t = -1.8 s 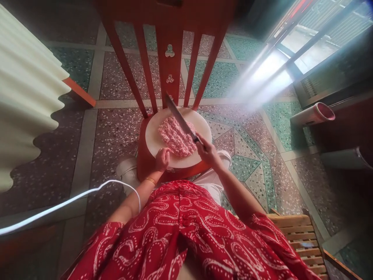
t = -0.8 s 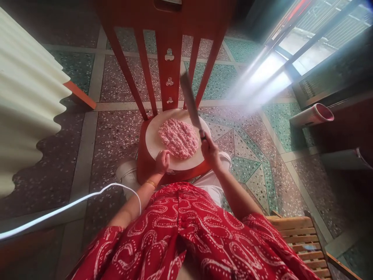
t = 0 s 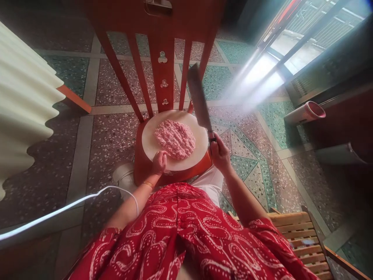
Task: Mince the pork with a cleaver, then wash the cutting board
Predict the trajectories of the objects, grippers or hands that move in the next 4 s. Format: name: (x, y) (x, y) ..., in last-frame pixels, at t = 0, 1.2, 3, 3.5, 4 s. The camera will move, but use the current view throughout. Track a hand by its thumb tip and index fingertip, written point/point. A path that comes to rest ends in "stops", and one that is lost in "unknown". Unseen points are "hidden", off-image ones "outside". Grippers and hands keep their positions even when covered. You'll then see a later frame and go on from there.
steel cleaver with black handle: hidden (185, 127) (183, 147) (205, 146) (196, 151)
mound of minced pork: (175, 139) (175, 139) (178, 140) (176, 145) (182, 147)
left hand: (164, 155)/(167, 155) (164, 155)/(167, 155) (168, 153)/(173, 148) (169, 122)/(169, 124) (179, 146)/(180, 139)

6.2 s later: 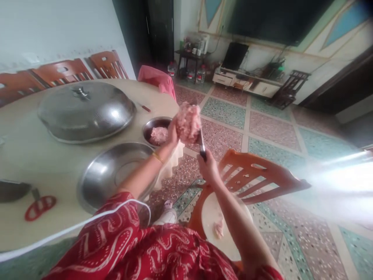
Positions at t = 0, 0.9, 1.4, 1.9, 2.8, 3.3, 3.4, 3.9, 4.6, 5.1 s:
steel cleaver with black handle: (201, 140) (181, 115) (224, 157) (254, 217) (233, 253) (228, 220) (237, 230) (230, 214) (216, 197) (204, 149)
mound of minced pork: (188, 123) (166, 134) stops
small clump of pork scraps: (220, 229) (220, 229) (220, 229) (220, 229) (220, 229) (220, 215) (229, 222) (221, 212) hidden hidden
left hand: (178, 121)/(182, 119) (173, 131)/(174, 132) (170, 132)/(173, 133) unknown
right hand: (198, 156)/(198, 150) (179, 131)/(182, 131) (218, 182)/(221, 181) (242, 236)/(240, 239) (223, 263)/(217, 264) (220, 234)/(215, 233) (227, 241)/(222, 242) (224, 229)/(221, 232) (208, 209)/(204, 210) (195, 174)/(194, 177)

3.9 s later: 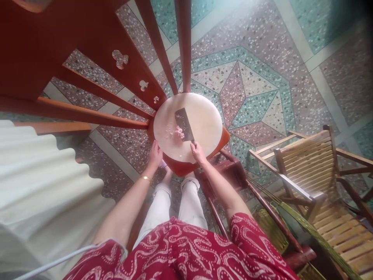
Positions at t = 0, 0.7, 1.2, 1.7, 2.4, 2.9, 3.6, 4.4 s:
steel cleaver with black handle: (185, 126) (161, 131) outside hidden hidden hidden hidden hidden
left hand: (160, 148)/(159, 140) (160, 135)/(156, 128) outside unknown
right hand: (192, 144)/(192, 147) (165, 152)/(165, 155) (5, 254)/(28, 241) unknown

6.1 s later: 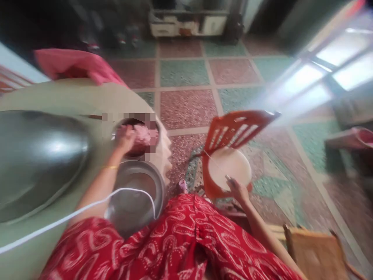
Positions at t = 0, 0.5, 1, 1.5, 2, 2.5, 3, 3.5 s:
steel cleaver with black handle: (229, 180) (249, 185) (245, 186) (225, 179) (222, 179) (219, 176) (228, 176) (238, 176)
right hand: (227, 181)/(226, 178) (250, 197)/(247, 201) (244, 197)/(240, 200) (225, 191)/(223, 196) (223, 190)/(220, 195) (218, 188)/(215, 192) unknown

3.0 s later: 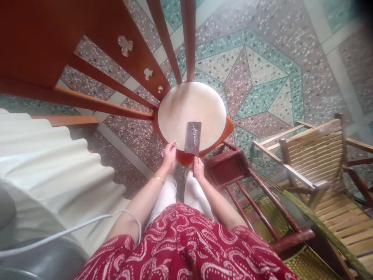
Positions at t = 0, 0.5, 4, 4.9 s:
steel cleaver with black handle: (194, 138) (204, 135) (223, 126) (230, 122)
round white cutting board: (192, 117) (192, 117) (185, 133) (193, 123)
left hand: (175, 147)/(177, 141) (175, 132)/(177, 128) unknown

